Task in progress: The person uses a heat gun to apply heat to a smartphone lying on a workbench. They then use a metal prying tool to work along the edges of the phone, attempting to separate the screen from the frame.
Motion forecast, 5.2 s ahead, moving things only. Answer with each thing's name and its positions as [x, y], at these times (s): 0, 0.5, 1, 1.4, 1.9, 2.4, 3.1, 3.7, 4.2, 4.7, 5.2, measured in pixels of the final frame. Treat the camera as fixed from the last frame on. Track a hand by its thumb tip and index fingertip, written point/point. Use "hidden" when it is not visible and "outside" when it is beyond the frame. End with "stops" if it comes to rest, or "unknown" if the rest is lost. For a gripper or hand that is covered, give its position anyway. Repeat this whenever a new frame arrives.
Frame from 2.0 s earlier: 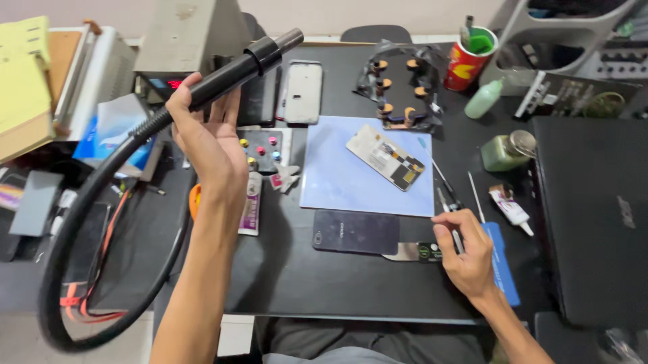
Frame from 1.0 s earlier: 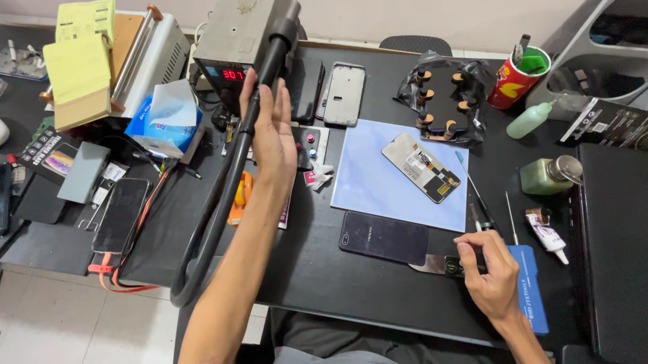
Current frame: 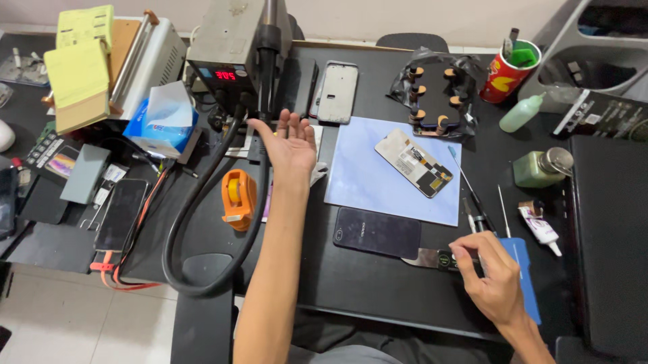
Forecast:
dark purple smartphone: [377, 233] [377, 233] outside [632, 182] [619, 148] [642, 153] outside [643, 159] outside outside outside
metal pry blade with black handle: [439, 260] outside outside outside [645, 155] outside outside outside outside outside outside
left hand: [243, 115]/[286, 108] [646, 104]/[628, 110] outside [634, 196]/[639, 174] [618, 157]/[625, 139] [640, 162]/[647, 144] [646, 166]/outside [640, 168]/[647, 151] outside outside outside
right hand: [456, 248]/[459, 247] outside outside outside [645, 158]/[647, 152] outside outside outside outside outside outside

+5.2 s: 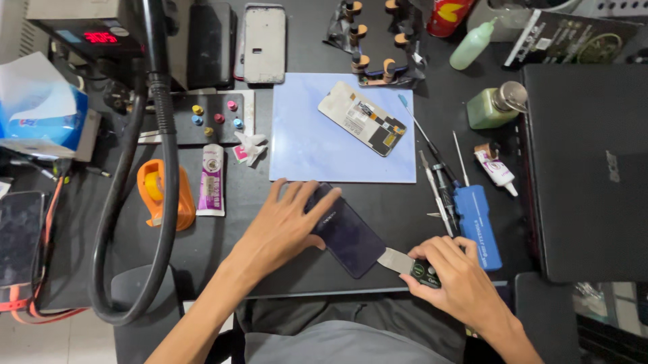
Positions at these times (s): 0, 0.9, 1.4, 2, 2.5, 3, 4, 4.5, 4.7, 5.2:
dark purple smartphone: [344, 232] [434, 269] [439, 276] [434, 271] [458, 268] [467, 259] [447, 265] [443, 264] [442, 262] [435, 258]
metal pry blade with black handle: [413, 267] [464, 308] [482, 326] [475, 310] [504, 304] [521, 291] [511, 287] [506, 282] [504, 279] [496, 270]
left hand: [322, 245]/[335, 187] [409, 284]/[397, 203] [402, 311]/[420, 236] [400, 306]/[415, 227] [420, 308]/[431, 231] [428, 305]/[432, 229] [419, 303]/[399, 221] [421, 302]/[397, 222] [420, 300]/[398, 222] [414, 298]/[391, 223]
right hand: [407, 279]/[416, 257] [441, 311]/[443, 288] [447, 324]/[453, 302] [446, 309]/[447, 286] [466, 306]/[464, 280] [480, 299]/[478, 273] [471, 288]/[468, 262] [467, 284]/[464, 257] [465, 282]/[463, 255] [458, 272]/[455, 247]

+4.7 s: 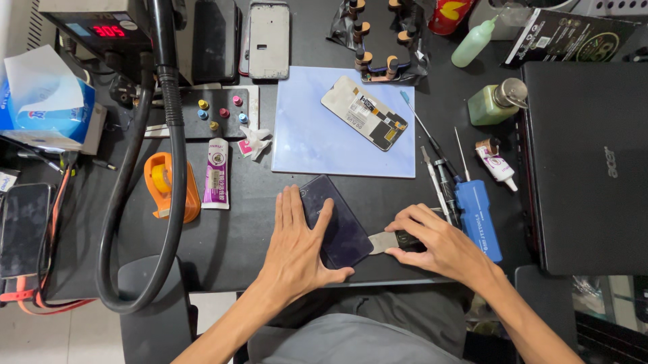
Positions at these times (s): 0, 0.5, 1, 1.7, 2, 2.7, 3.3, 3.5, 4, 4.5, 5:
black heat gun wand with hose: [164, 28] [164, 28] [164, 28] outside hidden hidden [168, 118] [118, 80] outside [188, 132] outside
dark purple smartphone: [335, 222] [331, 220] [166, 204] [166, 204] [166, 204] outside hidden hidden hidden hidden hidden
metal pry blade with black handle: [397, 240] [391, 232] [380, 204] [338, 217] [303, 211] [244, 180] [325, 156] stops
left hand: [349, 274]/[327, 197] [344, 272]/[322, 198] [316, 174]/[283, 130] outside unknown
right hand: [392, 255]/[391, 229] [386, 246]/[384, 221] [388, 213]/[388, 188] [342, 211]/[355, 205] [262, 244]/[293, 178] [182, 203]/[228, 101] [345, 102]/[372, 59] [359, 106]/[389, 62] [368, 106]/[398, 63] [366, 105]/[395, 63] [375, 102]/[408, 60]

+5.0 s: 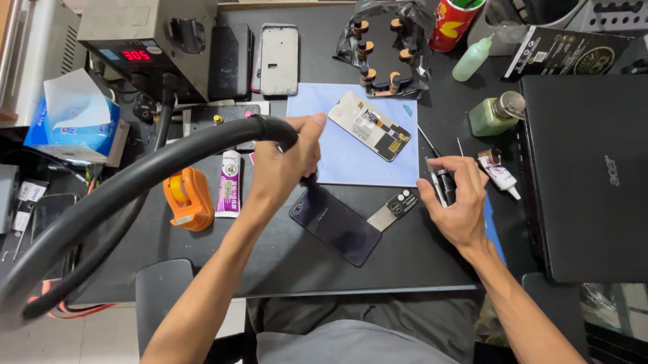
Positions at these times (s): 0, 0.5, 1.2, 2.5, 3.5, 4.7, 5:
black heat gun wand with hose: [291, 145] [346, 182] [293, 141] [287, 137] [307, 147] [313, 152] [302, 144]
left hand: [320, 117]/[315, 157] [385, 163]/[375, 201] [319, 110]/[308, 153] [315, 111]/[301, 154] [334, 125]/[324, 165] [343, 131]/[333, 171] [330, 121]/[322, 160]

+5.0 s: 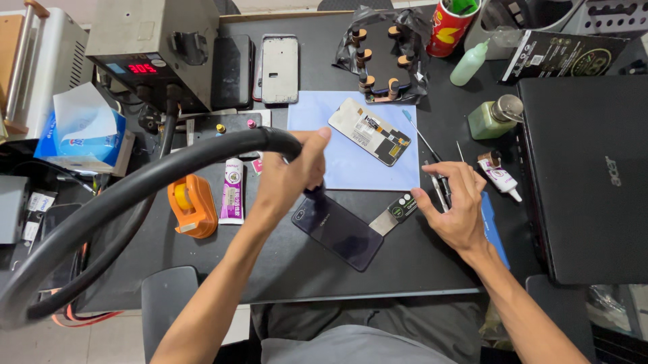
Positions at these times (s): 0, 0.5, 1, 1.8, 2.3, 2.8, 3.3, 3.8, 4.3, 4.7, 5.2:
black heat gun wand with hose: [298, 155] [365, 213] [290, 149] [351, 195] [284, 146] [364, 209] [301, 155] [336, 178] [335, 182] [289, 149] [369, 209]
left hand: [325, 132]/[318, 171] [407, 200]/[390, 233] [312, 121]/[304, 165] [387, 179]/[375, 215] [313, 121]/[303, 163] [406, 193]/[398, 226] [326, 130]/[320, 171] [373, 161]/[364, 201] [373, 164]/[363, 204] [317, 124]/[308, 166] [409, 194]/[396, 226]

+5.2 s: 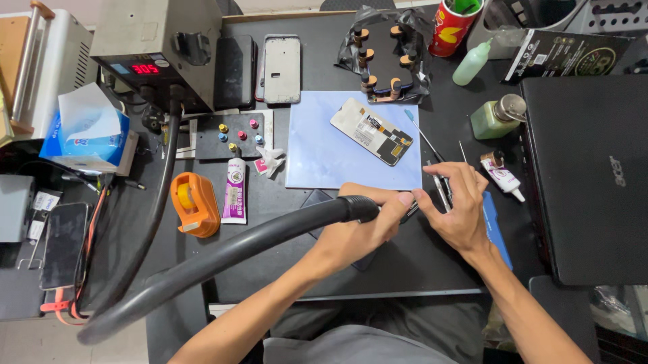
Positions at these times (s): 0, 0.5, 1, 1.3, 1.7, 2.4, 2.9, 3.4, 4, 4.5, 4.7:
black heat gun wand with hose: [367, 212] [286, 148] [350, 196] [339, 186] [282, 143] [345, 189] [274, 137] [335, 172] [279, 136] [142, 22] [119, 27]
left hand: [406, 198]/[393, 229] [311, 120]/[308, 162] [386, 180]/[380, 216] [376, 169]/[367, 209] [308, 119]/[295, 160] [384, 175]/[372, 210] [301, 112]/[291, 154] [371, 161]/[358, 199] [305, 110]/[295, 151] [61, 58]/[126, 44] [59, 56]/[106, 33]
right hand: [414, 192]/[429, 172] [413, 191]/[429, 170] [411, 191]/[427, 170] [413, 193]/[428, 172] [413, 191]/[430, 170] [412, 191]/[426, 169] [413, 189]/[427, 167] [411, 186]/[425, 165] [412, 183]/[426, 162] stops

